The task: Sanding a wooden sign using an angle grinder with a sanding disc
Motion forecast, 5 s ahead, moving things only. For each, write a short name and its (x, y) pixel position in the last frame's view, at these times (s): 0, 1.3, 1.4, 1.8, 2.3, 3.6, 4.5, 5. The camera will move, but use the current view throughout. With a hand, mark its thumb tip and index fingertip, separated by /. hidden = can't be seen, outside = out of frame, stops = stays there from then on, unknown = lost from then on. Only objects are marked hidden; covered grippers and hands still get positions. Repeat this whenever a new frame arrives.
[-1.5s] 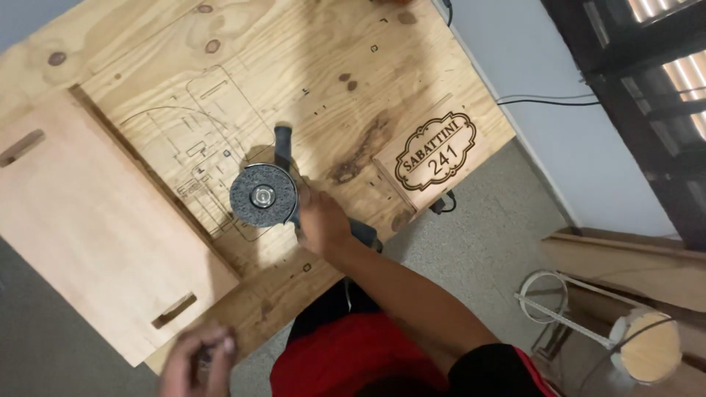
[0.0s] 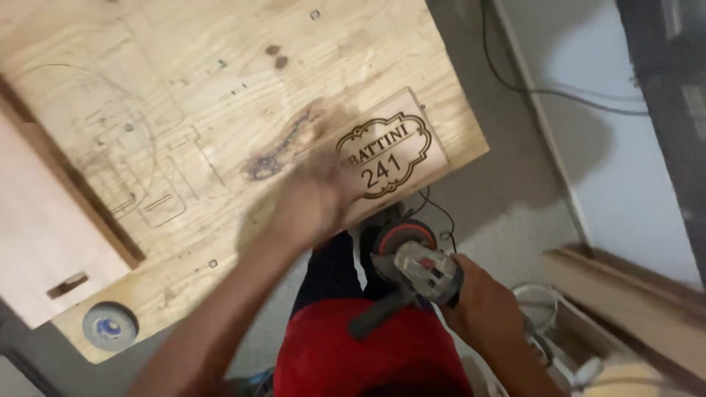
angle grinder: (425, 270) (422, 223) (422, 221) (375, 245) (407, 230) (442, 214) (371, 245) (399, 231)
left hand: (357, 184)/(363, 161) (372, 116)/(386, 97) stops
right hand: (429, 288)/(446, 262) (419, 239)/(442, 230) (417, 237)/(440, 233) (389, 263)/(401, 245) (409, 243)/(424, 244) (438, 242)/(458, 224) (400, 261)/(396, 250) (415, 247)/(427, 236)

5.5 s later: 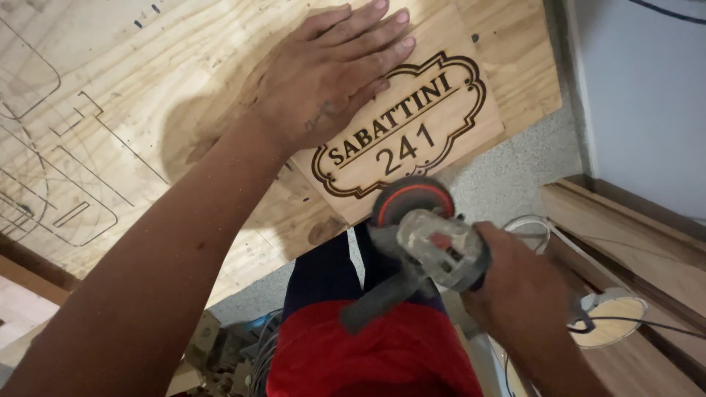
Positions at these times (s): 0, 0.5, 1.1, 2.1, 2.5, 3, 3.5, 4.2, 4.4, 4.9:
angle grinder: (437, 243) (418, 253) (416, 246) (375, 258) (362, 265) (380, 258) (416, 243) (498, 207) (453, 223) (470, 204)
left hand: (390, 79)/(416, 40) (390, 80)/(415, 41) (388, 79)/(415, 41) (380, 78)/(404, 42) (379, 72)/(404, 41) (380, 75)/(405, 43) (379, 74)/(406, 41) (376, 73)/(408, 42) (378, 70)/(408, 41) (377, 77)/(407, 42)
right hand: (467, 274)/(474, 248) (444, 276)/(454, 255) (440, 275)/(454, 260) (396, 286)/(411, 259) (393, 293)/(398, 267) (404, 293)/(413, 259) (423, 279)/(440, 259) (501, 259)/(526, 213) (488, 252)/(488, 237) (511, 232)/(506, 211)

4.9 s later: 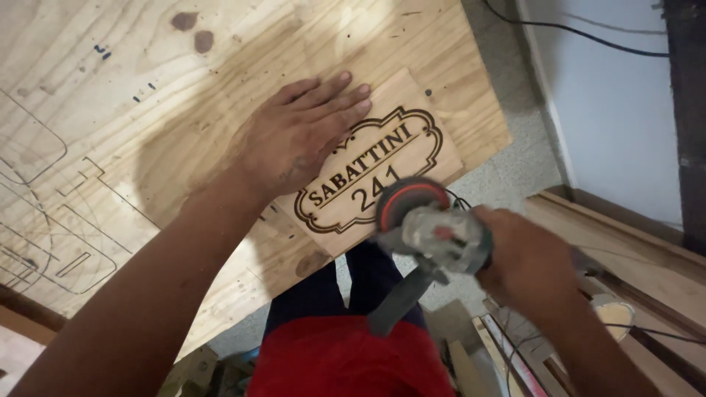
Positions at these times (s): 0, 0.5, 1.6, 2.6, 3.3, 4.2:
angle grinder: (440, 233) (452, 219) (567, 212) (534, 174) (510, 158) (520, 162)
engraved wooden sign: (367, 171) (370, 169) (366, 169) (389, 89) stops
left hand: (347, 131)/(370, 100) (348, 129)/(374, 100) (333, 184)/(308, 146) (354, 58)/(334, 9) stops
right hand: (477, 257)/(473, 237) (488, 249)/(485, 222) (576, 239)/(595, 221) (583, 182)/(559, 150) (542, 162)/(548, 150) (573, 163)/(554, 137)

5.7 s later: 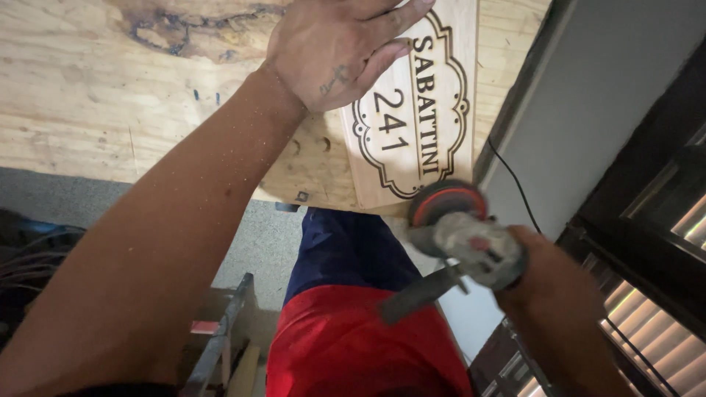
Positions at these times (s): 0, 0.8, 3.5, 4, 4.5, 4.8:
angle grinder: (473, 243) (457, 248) (427, 266) (427, 242) (443, 251) (476, 227)
right hand: (486, 257)/(487, 257) (482, 279)/(483, 250) (456, 297)/(456, 259) (461, 271)/(460, 237) (468, 276)/(473, 265) (499, 255)/(506, 245)

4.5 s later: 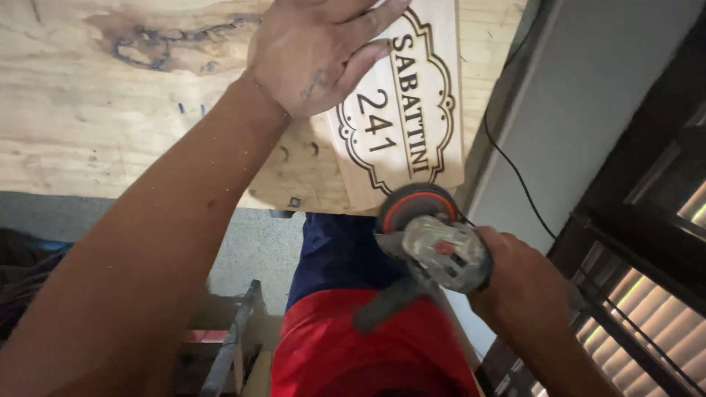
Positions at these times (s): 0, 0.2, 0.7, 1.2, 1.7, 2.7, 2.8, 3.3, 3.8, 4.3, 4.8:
angle grinder: (441, 247) (473, 221) (471, 219) (473, 273) (459, 243) (465, 223) (499, 197) (508, 192) (536, 181) (533, 177) (512, 184)
engraved wooden sign: (395, 111) (400, 111) (397, 105) (434, 93) (443, 94) (439, 93) (437, 91) (439, 91) (445, 90) stops
left hand: (383, 48)/(408, 0) (387, 49)/outside (370, 18)/outside outside (435, 45)/outside (430, 43)/outside (430, 44)/outside (432, 44)/outside (435, 44)/outside (433, 45)/outside (435, 38)/outside
right hand: (466, 271)/(472, 260) (496, 249)/(503, 238) (516, 261)/(506, 228) (507, 298)/(503, 266) (505, 266)/(494, 224) (497, 232)/(504, 225) (540, 234)/(534, 206) (543, 225)/(543, 206) (573, 230)/(576, 189) (568, 216)/(568, 175) (563, 212)/(551, 171)

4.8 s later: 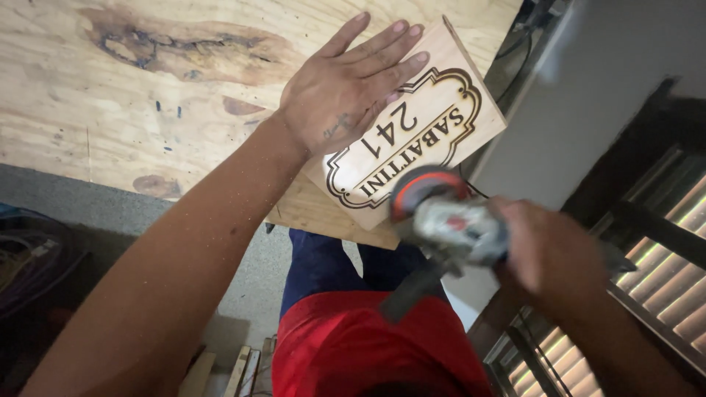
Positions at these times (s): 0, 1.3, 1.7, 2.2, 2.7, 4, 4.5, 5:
angle grinder: (455, 225) (521, 170) (530, 164) (598, 148) (535, 255) (445, 210) (464, 217) (452, 224)
engraved wooden sign: (403, 136) (405, 135) (405, 133) (400, 140) (409, 108) (376, 89) (377, 95) (378, 95)
left hand: (397, 91)/(428, 53) (397, 91)/(425, 42) (396, 96)/(424, 43) (391, 99)/(417, 46) (416, 21)/outside (397, 22)/outside (392, 22)/outside (395, 20)/outside
right hand: (493, 257)/(488, 219) (556, 219)/(558, 172) (563, 213)/(557, 184) (605, 208)/(644, 137) (562, 289)/(562, 244) (480, 235)/(481, 190) (489, 235)/(494, 206) (495, 255)/(483, 199)

